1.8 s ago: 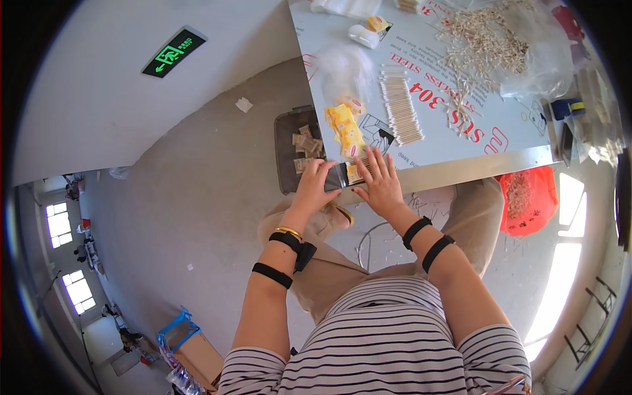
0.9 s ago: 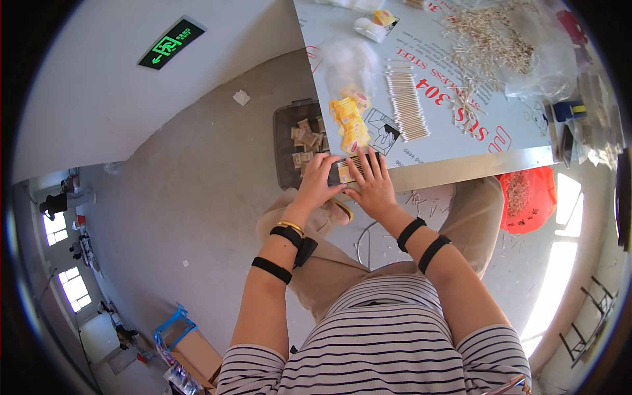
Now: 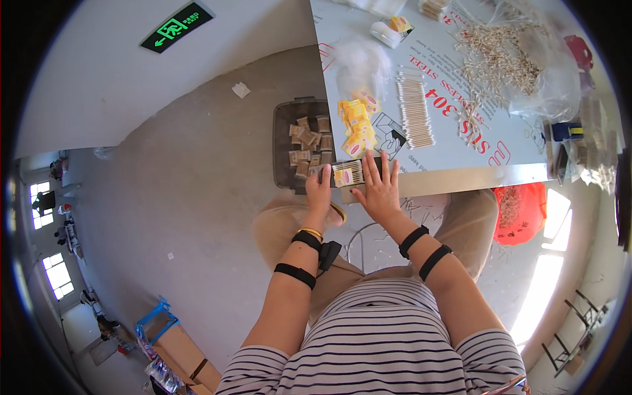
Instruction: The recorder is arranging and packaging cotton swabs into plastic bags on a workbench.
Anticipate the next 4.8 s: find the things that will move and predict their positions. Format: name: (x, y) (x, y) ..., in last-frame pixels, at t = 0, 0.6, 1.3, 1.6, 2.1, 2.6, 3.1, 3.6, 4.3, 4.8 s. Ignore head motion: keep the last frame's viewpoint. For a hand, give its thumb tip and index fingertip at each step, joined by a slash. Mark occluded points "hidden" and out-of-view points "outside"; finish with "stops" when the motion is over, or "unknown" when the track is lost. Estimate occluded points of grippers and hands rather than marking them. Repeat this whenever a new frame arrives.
small clear bag with yellow label: (343, 175) (338, 176) (334, 175) (335, 174) (330, 173) (334, 170) (324, 178) (335, 172) stops
left hand: (326, 164)/(331, 177) (329, 164)/(335, 174) (337, 163)/(338, 171) (338, 164)/(338, 173) (304, 172)/(314, 183) (341, 190)/(325, 182) (339, 208)/(321, 193) (359, 199)/(343, 174) (364, 192)/(344, 165) (384, 210)/(376, 188)

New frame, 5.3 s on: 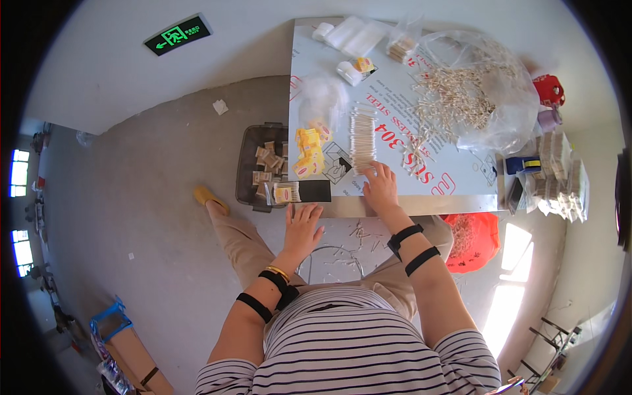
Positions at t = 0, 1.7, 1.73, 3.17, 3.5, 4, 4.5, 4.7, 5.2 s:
bunch of cotton swabs: (363, 161) (362, 165) (362, 166) (368, 177) (364, 178) (358, 178) (360, 180) (356, 180) (317, 189)
left hand: (321, 229)/(320, 210) (318, 229)/(320, 210) (318, 229)/(320, 210) (359, 186)/(357, 165) (357, 193)/(344, 166) (363, 191)/(345, 164) (303, 180)/(290, 163) (263, 191)/(249, 179) (268, 184)/(275, 190)
right hand: (367, 185)/(363, 170) (368, 167)/(363, 158) (368, 167)/(363, 158) (377, 193)/(380, 171) (361, 193)/(372, 163) unknown

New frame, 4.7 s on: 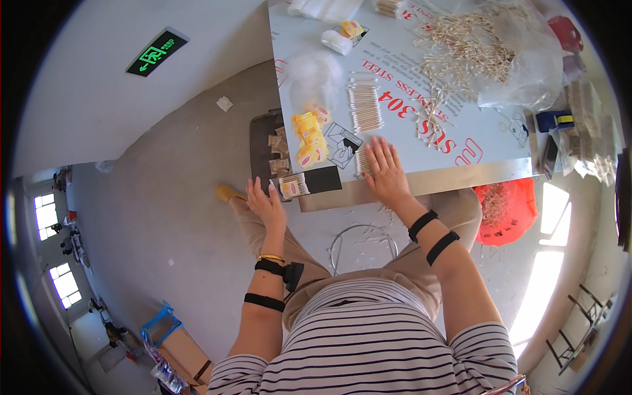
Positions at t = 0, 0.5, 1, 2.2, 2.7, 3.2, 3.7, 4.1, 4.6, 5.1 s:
bunch of cotton swabs: (366, 161) (328, 177) (315, 180) (311, 183) (311, 183) (311, 183) (314, 181) (316, 182) (310, 184) hidden
left hand: (272, 186)/(257, 177) (278, 177)/(288, 181) (287, 175)/(294, 180) (287, 174)/(292, 175) (298, 171)/(298, 173) (299, 171)/(299, 175) (280, 171)/(287, 175) (281, 177)/(289, 188) (285, 178)/(293, 188) (302, 190)/(284, 171)
right hand: (364, 174)/(369, 144) (330, 188)/(330, 160) (322, 192)/(321, 164) (309, 198)/(313, 167) unknown

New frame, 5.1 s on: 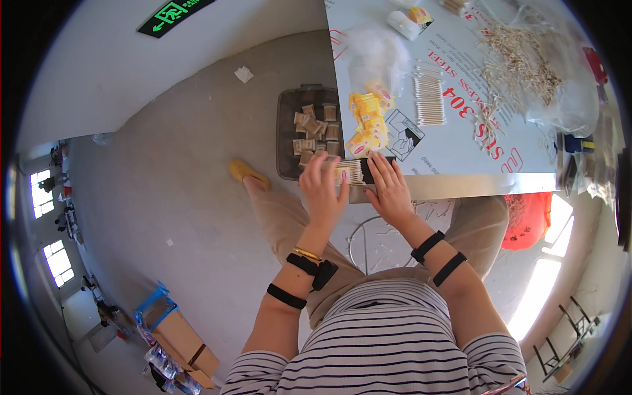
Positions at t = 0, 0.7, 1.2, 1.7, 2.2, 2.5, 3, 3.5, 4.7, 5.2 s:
left hand: (351, 180)/(331, 157) (367, 193)/(350, 161) (316, 164)/(321, 170) (321, 164)/(325, 175) (321, 154)/(329, 167) (324, 157)/(330, 169) (324, 156)/(331, 169) (352, 160)/(344, 150) (421, 145)/(422, 123) (420, 143)/(420, 122)
right hand: (369, 191)/(371, 159) (369, 180)/(368, 151) (364, 205)/(369, 172) (350, 208)/(362, 172) (353, 195)/(365, 162) unknown

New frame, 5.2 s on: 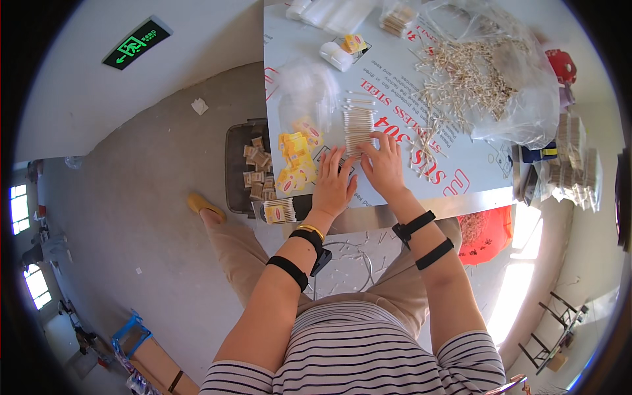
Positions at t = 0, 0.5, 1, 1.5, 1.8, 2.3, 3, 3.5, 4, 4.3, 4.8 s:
bunch of cotton swabs: (358, 144) (358, 144) (358, 144) (358, 148) (355, 147) (360, 152) (368, 166) (371, 184) (366, 183) (356, 183) (357, 183)
left hand: (354, 176)/(353, 156) (355, 176)/(352, 157) (355, 176)/(352, 157) (356, 176)/(353, 157) (354, 176)/(351, 157) (371, 177)/(362, 146) (360, 183)/(360, 158) (358, 199)/(359, 174) (350, 199)/(338, 168) (360, 199)/(341, 166) (348, 196)/(332, 167)
right hand: (367, 156)/(361, 146) (366, 151)/(362, 142) (367, 146)/(361, 138) (368, 140)/(362, 133) (368, 140)/(362, 133) (379, 145)/(374, 139) (392, 176)/(388, 158) (380, 194)/(383, 170) (367, 198)/(379, 167) (351, 198)/(365, 167) (347, 199)/(363, 166)

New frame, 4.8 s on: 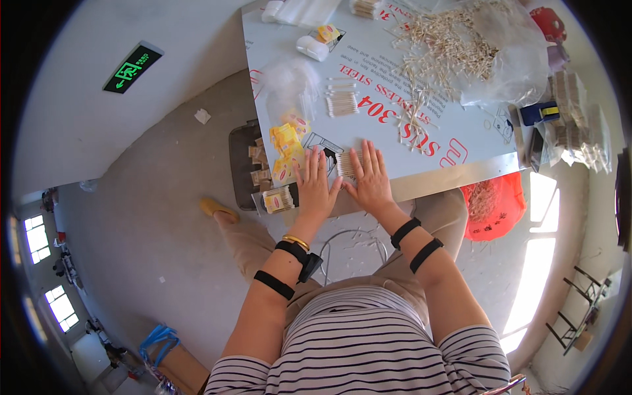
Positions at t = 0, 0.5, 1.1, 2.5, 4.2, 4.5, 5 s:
bunch of cotton swabs: (348, 164) hidden hidden hidden (294, 195) (298, 195) (289, 197)
left hand: (343, 178)/(323, 153) (325, 176)/(329, 161) (326, 182)/(333, 166) (328, 192)/(333, 175) (264, 187)/(275, 194) (258, 188)/(272, 196) (264, 187)/(274, 194)

